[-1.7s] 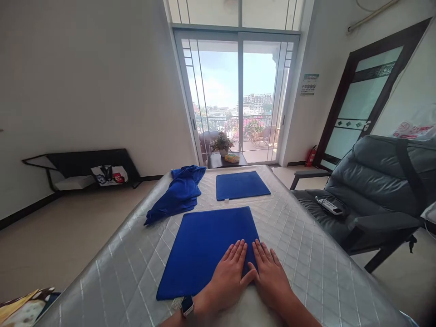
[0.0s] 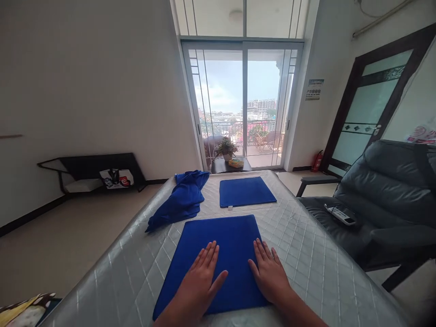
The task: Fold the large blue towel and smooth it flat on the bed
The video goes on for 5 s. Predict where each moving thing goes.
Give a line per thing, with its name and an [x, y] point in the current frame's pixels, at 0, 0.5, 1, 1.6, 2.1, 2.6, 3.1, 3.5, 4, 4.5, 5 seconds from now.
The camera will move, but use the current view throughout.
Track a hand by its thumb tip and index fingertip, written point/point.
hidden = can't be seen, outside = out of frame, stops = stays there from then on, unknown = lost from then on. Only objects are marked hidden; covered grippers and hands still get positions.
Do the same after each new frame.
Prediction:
left hand: [222, 274]/[220, 247] [227, 263]/[222, 242] [200, 262]/[190, 245] [197, 264]/[189, 240] [195, 257]/[188, 236] [194, 257]/[188, 240] [193, 257]/[188, 240] [193, 257]/[188, 240] [230, 272]/[226, 246] [220, 287]/[214, 260] [186, 305]/[175, 274]

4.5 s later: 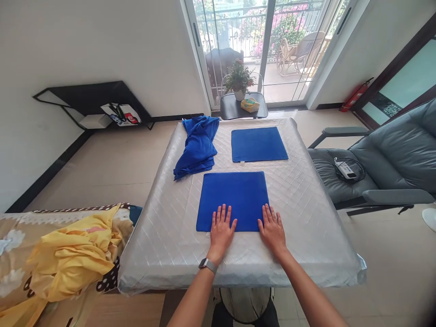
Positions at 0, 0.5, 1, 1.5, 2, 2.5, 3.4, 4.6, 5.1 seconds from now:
left hand: [235, 220]/[231, 206] [215, 226]/[205, 212] [255, 217]/[252, 201] [244, 214]/[239, 199] [214, 214]/[206, 200] [213, 213]/[206, 200] [212, 212]/[207, 199] [259, 211]/[255, 196] [209, 217]/[201, 203]
right hand: [260, 220]/[263, 206] [260, 220]/[263, 206] [260, 212]/[263, 199] [258, 209]/[262, 196] [259, 209]/[261, 196] stops

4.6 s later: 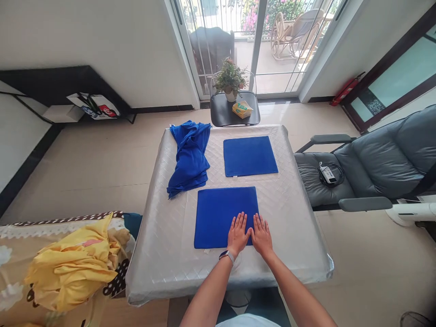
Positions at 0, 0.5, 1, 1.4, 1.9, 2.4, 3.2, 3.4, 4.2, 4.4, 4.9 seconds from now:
left hand: [250, 229]/[247, 215] [206, 236]/[197, 224] [257, 225]/[255, 211] [236, 227]/[234, 214] [236, 229]/[233, 215] [244, 223]/[242, 209] [221, 223]/[215, 211] [251, 221]/[248, 207] [212, 224]/[205, 213] [211, 225]/[204, 214] [253, 218]/[251, 205]
right hand: [253, 228]/[255, 216] [253, 228]/[254, 215] [253, 223]/[253, 211] [252, 222]/[254, 210] [253, 222]/[254, 209] [253, 217]/[254, 205] stops

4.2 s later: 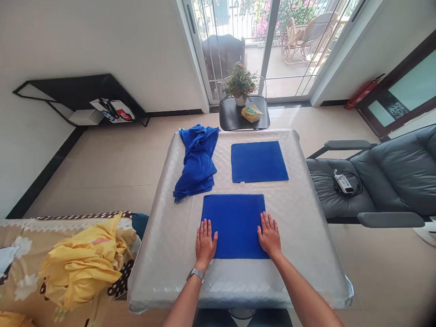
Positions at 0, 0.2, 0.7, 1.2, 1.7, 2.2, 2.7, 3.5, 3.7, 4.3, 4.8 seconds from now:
left hand: [217, 233]/[210, 221] [216, 234]/[209, 221] [261, 229]/[259, 214] [239, 228]/[236, 214] [217, 232]/[209, 220] [255, 229]/[253, 214] [253, 229]/[250, 214] [209, 225]/[199, 216] [235, 223]/[230, 210] [242, 226]/[240, 212] [214, 227]/[207, 215]

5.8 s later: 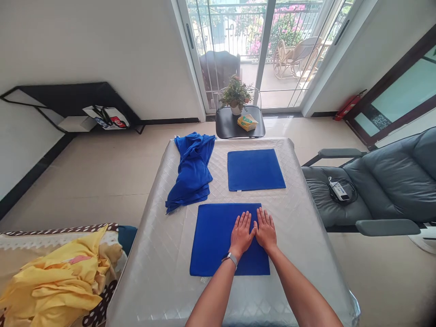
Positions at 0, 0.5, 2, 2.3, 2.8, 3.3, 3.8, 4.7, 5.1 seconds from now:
left hand: [255, 228]/[253, 213] [219, 219]/[210, 208] [246, 218]/[244, 204] [249, 219]/[247, 206] [211, 215]/[204, 204] [227, 212]/[216, 202] [242, 215]/[240, 203] [235, 214]/[231, 202] [231, 213]/[231, 202]

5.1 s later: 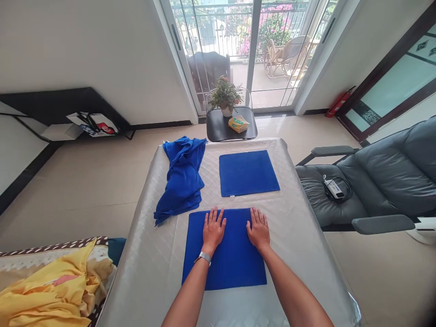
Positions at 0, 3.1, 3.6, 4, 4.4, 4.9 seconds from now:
left hand: [224, 221]/[223, 209] [201, 226]/[197, 214] [201, 225]/[197, 214] [202, 226]/[198, 215] [198, 226]/[194, 214] [260, 279]/[260, 259]

